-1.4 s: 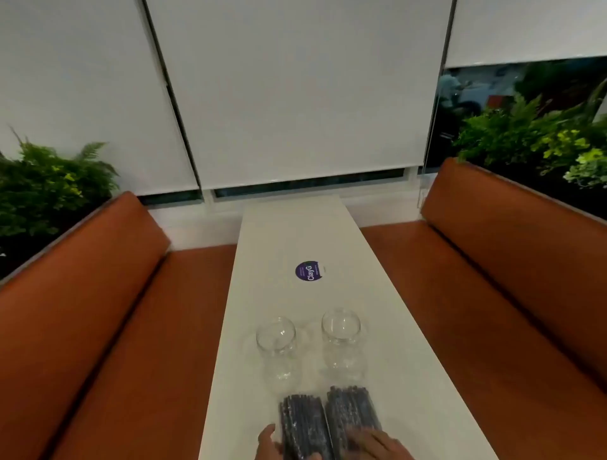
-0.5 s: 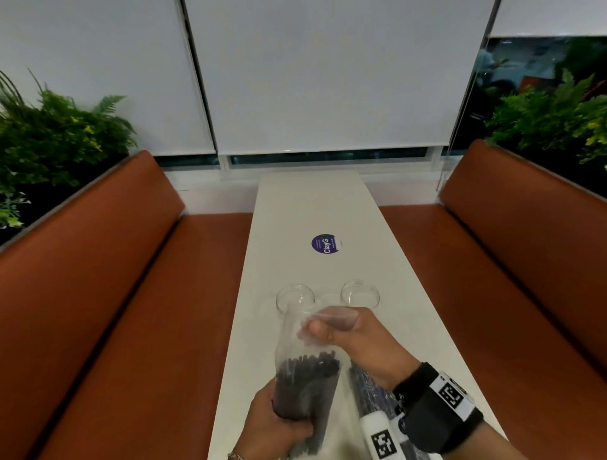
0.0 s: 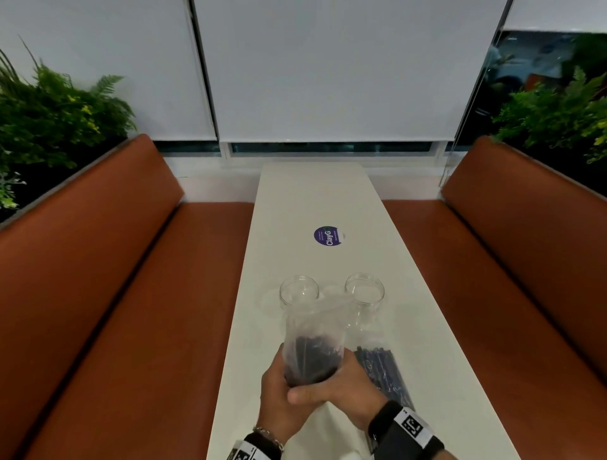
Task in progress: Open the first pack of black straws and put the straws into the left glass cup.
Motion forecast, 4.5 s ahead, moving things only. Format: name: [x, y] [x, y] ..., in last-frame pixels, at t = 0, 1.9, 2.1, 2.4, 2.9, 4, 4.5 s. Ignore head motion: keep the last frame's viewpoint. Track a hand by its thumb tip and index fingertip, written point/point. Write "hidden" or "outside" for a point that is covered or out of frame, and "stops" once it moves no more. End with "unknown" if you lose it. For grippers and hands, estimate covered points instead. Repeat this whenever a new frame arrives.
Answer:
bundle of thin black straws: [313, 362] [322, 387] [324, 386] [283, 367] [224, 353] [277, 331] [277, 318]
narrow clear plastic bag with printed symbols: [315, 346] [315, 398] [319, 403] [281, 385] [218, 364] [278, 326] [269, 303]
clear glass cup: [300, 298] [300, 298] [300, 298] [300, 298] [303, 321] [310, 358] [305, 337]
right hand: [293, 405]/[293, 359] [295, 423]/[318, 342] [303, 437]/[306, 368] [328, 328]/[319, 307] [311, 320]/[306, 318] [290, 357]/[295, 314] [288, 357]/[300, 316]

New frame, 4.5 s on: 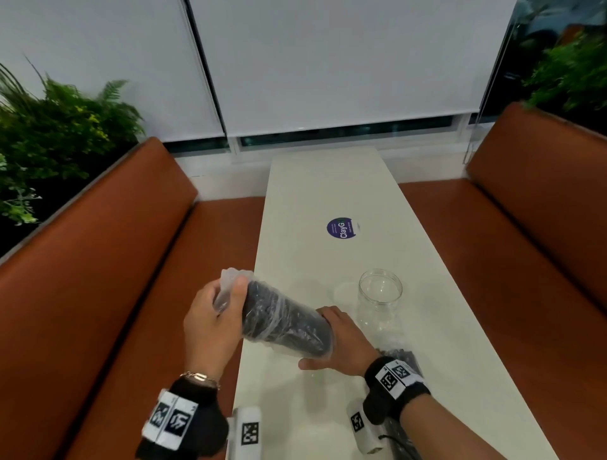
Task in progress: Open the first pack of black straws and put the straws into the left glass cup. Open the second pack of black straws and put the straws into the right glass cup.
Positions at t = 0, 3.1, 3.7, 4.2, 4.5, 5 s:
bundle of thin black straws: [286, 322] [319, 300] stops
bundle of thick black straws: [403, 365] [425, 409] [463, 397] [502, 417] [457, 394] [488, 407]
narrow clear plastic bag with printed symbols: [270, 315] [292, 423] [367, 443] stops
wide clear zip bag: [403, 365] [425, 407] [462, 392] [506, 394] [478, 369] [503, 382]
clear glass cup: [318, 341] [320, 325] stops
left hand: [245, 276]/[239, 289] [240, 404]/[223, 404] [423, 427]/[394, 387] [502, 433]/[496, 386] [469, 412]/[444, 376] [401, 356]/[400, 350]
right hand: [299, 365]/[312, 320] [404, 429]/[450, 395] [446, 421]/[463, 375] [554, 335]/[505, 304] [532, 304]/[515, 309] [551, 312]/[541, 308]

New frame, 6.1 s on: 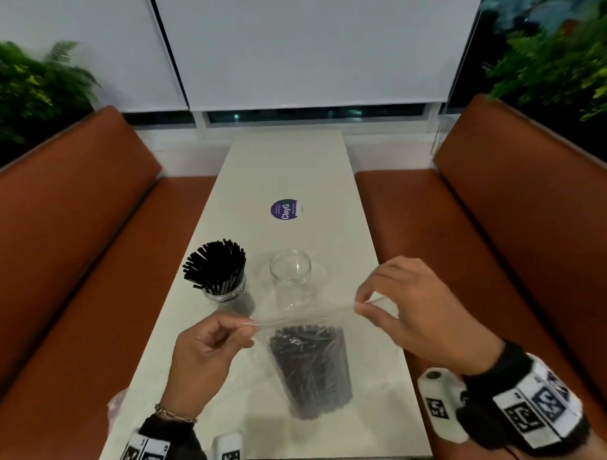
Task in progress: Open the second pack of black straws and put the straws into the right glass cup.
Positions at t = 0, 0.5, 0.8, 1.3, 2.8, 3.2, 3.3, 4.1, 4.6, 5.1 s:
bundle of thick black straws: [311, 370] [311, 379] [308, 380] [317, 332] [315, 331] [319, 339] [320, 341] [325, 339] [324, 347] [325, 345]
wide clear zip bag: [324, 356] [332, 361] [329, 360] [340, 325] [322, 336] [316, 347] [316, 348] [315, 336] [318, 368] [319, 369]
left hand: [249, 330]/[250, 326] [248, 338]/[252, 335] [297, 425]/[282, 346] [350, 367]/[326, 327] [326, 347]/[317, 320] [320, 379]/[309, 343] [320, 379]/[309, 344] [336, 342]/[303, 299] [294, 313]/[302, 333] [299, 315]/[301, 332]
right hand: [355, 308]/[359, 307] [401, 363]/[403, 285] [338, 409]/[344, 352] [341, 346]/[332, 333] [341, 352]/[350, 302] [326, 379]/[327, 297] [325, 384]/[322, 304] [302, 368]/[318, 322] [304, 381]/[325, 323] [307, 374]/[328, 324]

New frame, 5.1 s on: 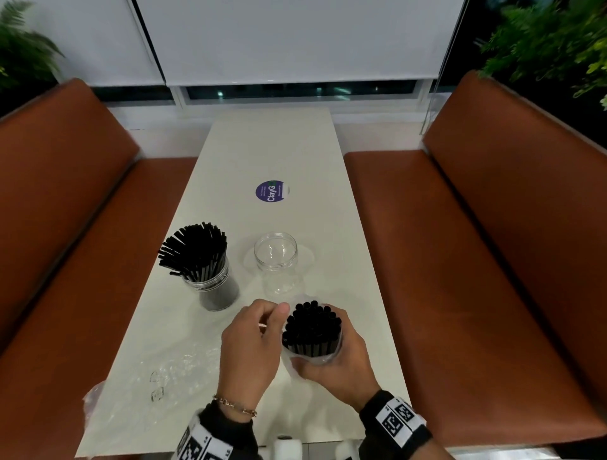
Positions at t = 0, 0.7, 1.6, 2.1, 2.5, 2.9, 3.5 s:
bundle of thick black straws: [312, 331] [313, 336] [285, 320] [276, 313] [269, 307] [260, 300] [290, 303]
wide clear zip bag: [305, 357] [306, 362] [283, 352] [270, 334] [258, 319] [246, 303] [287, 299]
clear glass cup: [278, 264] [278, 264] [278, 264] [278, 264] [284, 286] [312, 346] [308, 333]
left hand: [283, 302]/[285, 319] [275, 313]/[280, 297] [318, 351]/[306, 339] unknown
right hand: [293, 362]/[315, 310] [291, 368]/[318, 313] [274, 339]/[281, 298] [270, 267]/[291, 225] [274, 298]/[288, 247] [291, 352]/[302, 264] [286, 340]/[292, 296]

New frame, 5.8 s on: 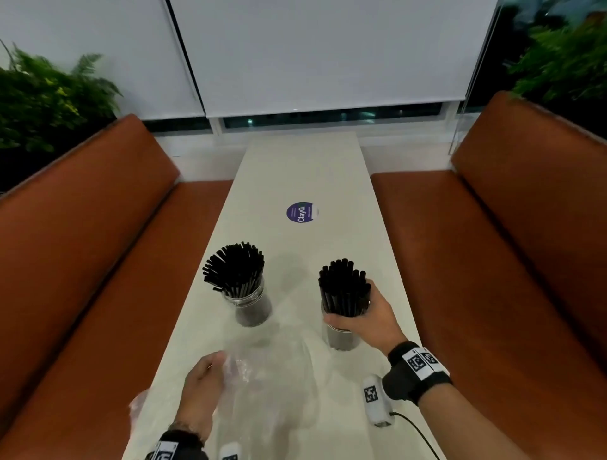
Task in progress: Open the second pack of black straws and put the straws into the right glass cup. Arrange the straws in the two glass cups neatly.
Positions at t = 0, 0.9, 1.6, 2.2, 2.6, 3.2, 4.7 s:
bundle of thin black straws: [238, 277] [238, 277] [238, 277] [238, 277] [238, 277] [238, 277] [242, 261]
bundle of thick black straws: [343, 296] [334, 287] [324, 274] [310, 270] [310, 271] [312, 272] [317, 265]
wide clear zip bag: [267, 389] [280, 382] stops
clear glass cup: [343, 328] [339, 328] [331, 303] [319, 295] stops
left hand: [221, 352]/[229, 356] [309, 344]/[281, 306] [347, 309]/[321, 280] [337, 299]/[305, 267] [335, 298]/[302, 264] [325, 288]/[295, 263] [265, 312]/[258, 286]
right hand: [327, 321]/[346, 288] [307, 290]/[326, 256] [308, 264]/[309, 253] [287, 249]/[291, 249] [288, 245]/[288, 249] [287, 247]/[286, 244] [229, 253]/[230, 245]

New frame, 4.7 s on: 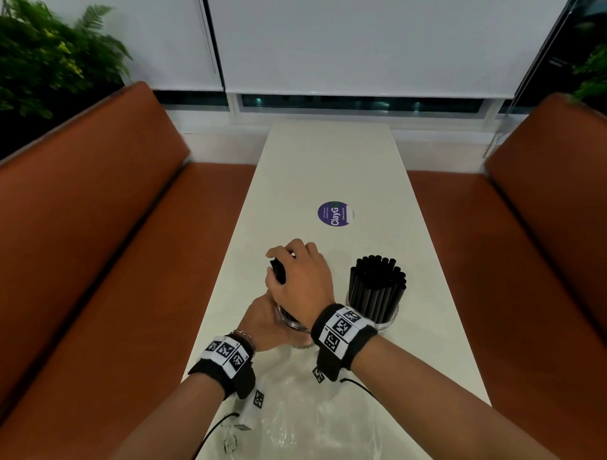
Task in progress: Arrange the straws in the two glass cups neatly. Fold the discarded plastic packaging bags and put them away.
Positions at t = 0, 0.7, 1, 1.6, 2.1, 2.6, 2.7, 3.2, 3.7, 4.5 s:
bundle of thin black straws: [282, 277] [294, 309] [295, 310] [293, 311] [301, 280] stops
wide clear zip bag: [313, 413] [313, 413] [313, 413] [313, 413] [313, 413] [313, 413] [313, 413] [307, 430] [310, 437] outside
clear glass cup: [297, 328] [301, 321] [302, 321] [300, 320] [312, 324] stops
left hand: [310, 343]/[297, 306] [316, 334]/[303, 297] [317, 333]/[303, 304] [318, 338]/[298, 288] [286, 321]/[255, 266] outside/[259, 448] outside outside outside outside
right hand: [271, 270]/[272, 259] [284, 255]/[288, 251] [285, 259]/[284, 251] [280, 258]/[283, 249] [269, 266]/[278, 244] outside/[393, 435] outside/[383, 455] outside [373, 457]/[382, 458] outside

